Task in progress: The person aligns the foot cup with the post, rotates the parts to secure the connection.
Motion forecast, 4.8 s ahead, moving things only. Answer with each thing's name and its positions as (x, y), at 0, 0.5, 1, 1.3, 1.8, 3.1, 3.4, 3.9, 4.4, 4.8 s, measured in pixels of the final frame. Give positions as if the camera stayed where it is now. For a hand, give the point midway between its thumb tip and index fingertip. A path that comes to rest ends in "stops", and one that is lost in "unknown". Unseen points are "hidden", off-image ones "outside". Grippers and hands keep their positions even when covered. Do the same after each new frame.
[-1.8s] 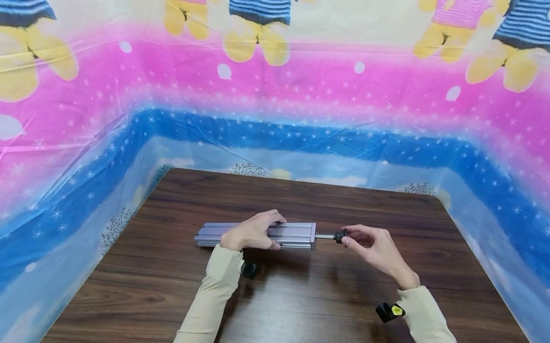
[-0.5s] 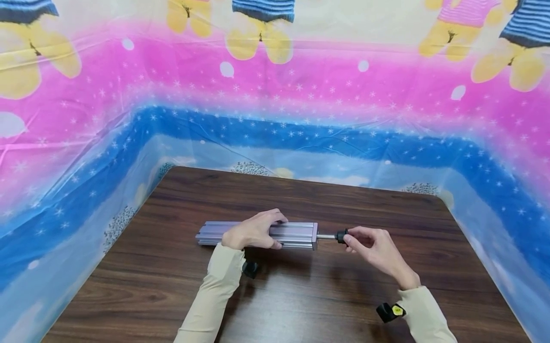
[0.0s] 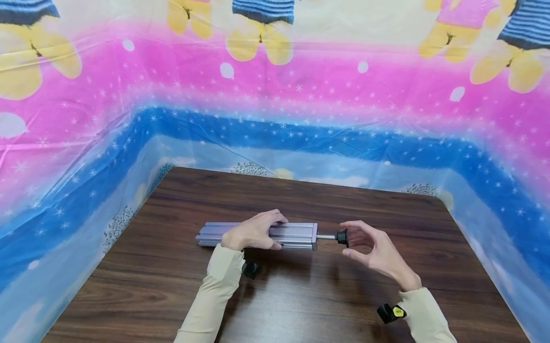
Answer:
left hand: (279, 232) (279, 233) (280, 233) (281, 233) (280, 233) (280, 233) (280, 233) (280, 234) (290, 237) (291, 234)

